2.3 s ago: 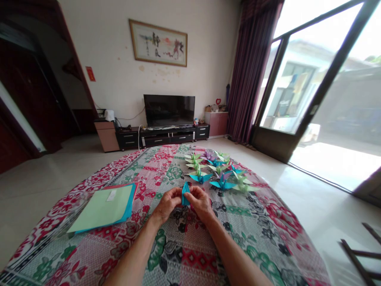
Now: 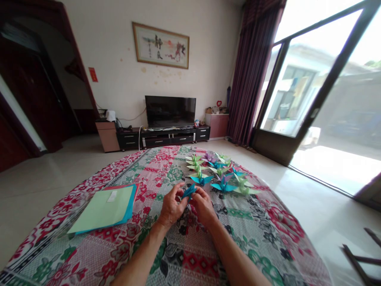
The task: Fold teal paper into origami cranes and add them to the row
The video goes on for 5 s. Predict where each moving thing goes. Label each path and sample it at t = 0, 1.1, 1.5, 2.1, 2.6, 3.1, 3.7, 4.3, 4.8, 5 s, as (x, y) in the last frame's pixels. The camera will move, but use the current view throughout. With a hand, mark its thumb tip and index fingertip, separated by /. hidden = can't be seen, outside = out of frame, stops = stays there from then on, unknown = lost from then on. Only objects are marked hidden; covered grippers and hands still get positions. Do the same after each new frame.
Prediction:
left hand: (186, 197)/(184, 184) (188, 198)/(190, 198) (188, 195)/(189, 195) stops

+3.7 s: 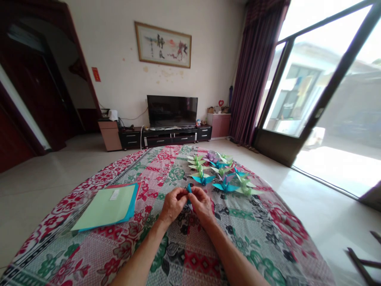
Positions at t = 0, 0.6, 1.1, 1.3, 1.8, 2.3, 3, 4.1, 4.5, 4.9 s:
left hand: (188, 196)/(188, 194) (186, 194)/(186, 193) (185, 195)/(188, 193) (184, 196)/(189, 194) (183, 196)/(189, 194) (182, 196)/(188, 195) (182, 196)/(188, 195) (183, 194)/(182, 187) (182, 193)/(184, 190) (185, 192)/(185, 194)

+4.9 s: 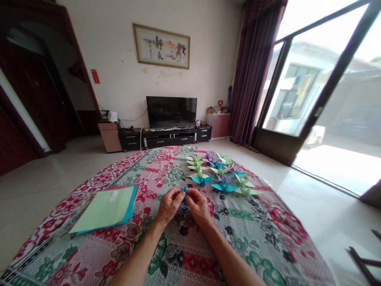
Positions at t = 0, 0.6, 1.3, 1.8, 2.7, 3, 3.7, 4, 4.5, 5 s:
left hand: (184, 193)/(183, 195) (185, 196)/(186, 196) (179, 191)/(177, 188) (177, 191)/(176, 186) (181, 195)/(182, 191) (181, 192)/(179, 185) (179, 190)/(177, 187) (180, 191)/(176, 185) (183, 191)/(178, 184) (185, 192)/(182, 190)
right hand: (186, 196)/(186, 192) (189, 192)/(189, 195) (195, 188)/(194, 191) (192, 189)/(191, 193) (186, 194)/(186, 194) (188, 193)/(188, 193) unknown

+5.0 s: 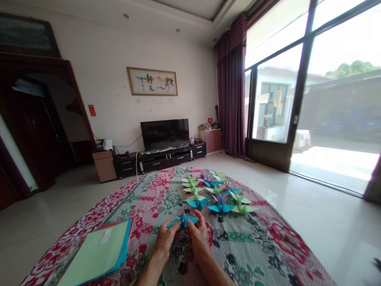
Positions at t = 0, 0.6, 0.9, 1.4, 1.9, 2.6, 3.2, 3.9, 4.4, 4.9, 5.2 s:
left hand: (181, 219)/(179, 217) (176, 219)/(177, 220) (175, 219)/(174, 220) (173, 219)/(173, 220) (172, 219)/(172, 221) (173, 218)/(173, 220) (170, 216)/(171, 219) (169, 216)/(171, 216) stops
right hand: (189, 219)/(194, 211) (186, 217)/(185, 219) (186, 216)/(185, 219) (187, 216)/(187, 219) (188, 216)/(189, 219) (190, 215)/(190, 219) (190, 214)/(189, 217) (190, 213)/(191, 215) (189, 214)/(190, 218) stops

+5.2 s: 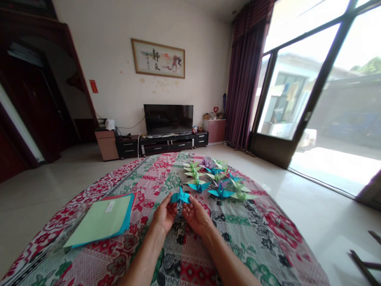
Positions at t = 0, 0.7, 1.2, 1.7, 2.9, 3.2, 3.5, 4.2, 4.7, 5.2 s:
left hand: (172, 196)/(172, 193) (171, 195)/(172, 193) (171, 196)/(171, 193) (168, 196)/(169, 193) (166, 195)/(168, 192) (165, 196)/(167, 193) (165, 196)/(167, 194) (163, 194)/(165, 191) (163, 194)/(165, 191) (168, 194)/(170, 190)

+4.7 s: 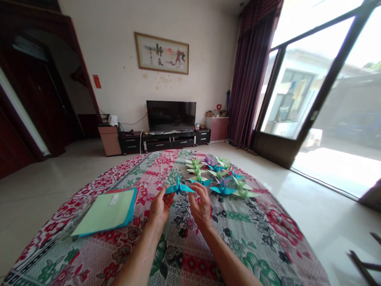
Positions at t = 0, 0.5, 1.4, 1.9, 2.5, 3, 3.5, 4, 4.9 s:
left hand: (165, 189)/(167, 186) (171, 189)/(172, 185) (181, 195)/(184, 192) (181, 194)/(184, 190) (182, 193)/(184, 189) (182, 192)/(186, 188) (183, 192)/(187, 190) stops
right hand: (191, 193)/(190, 188) (188, 195)/(186, 192) (187, 194)/(185, 192) (186, 194)/(183, 193) (187, 193)/(185, 192) (188, 192)/(185, 191) (189, 190)/(185, 190) (188, 191)/(187, 193) (189, 194)/(185, 195)

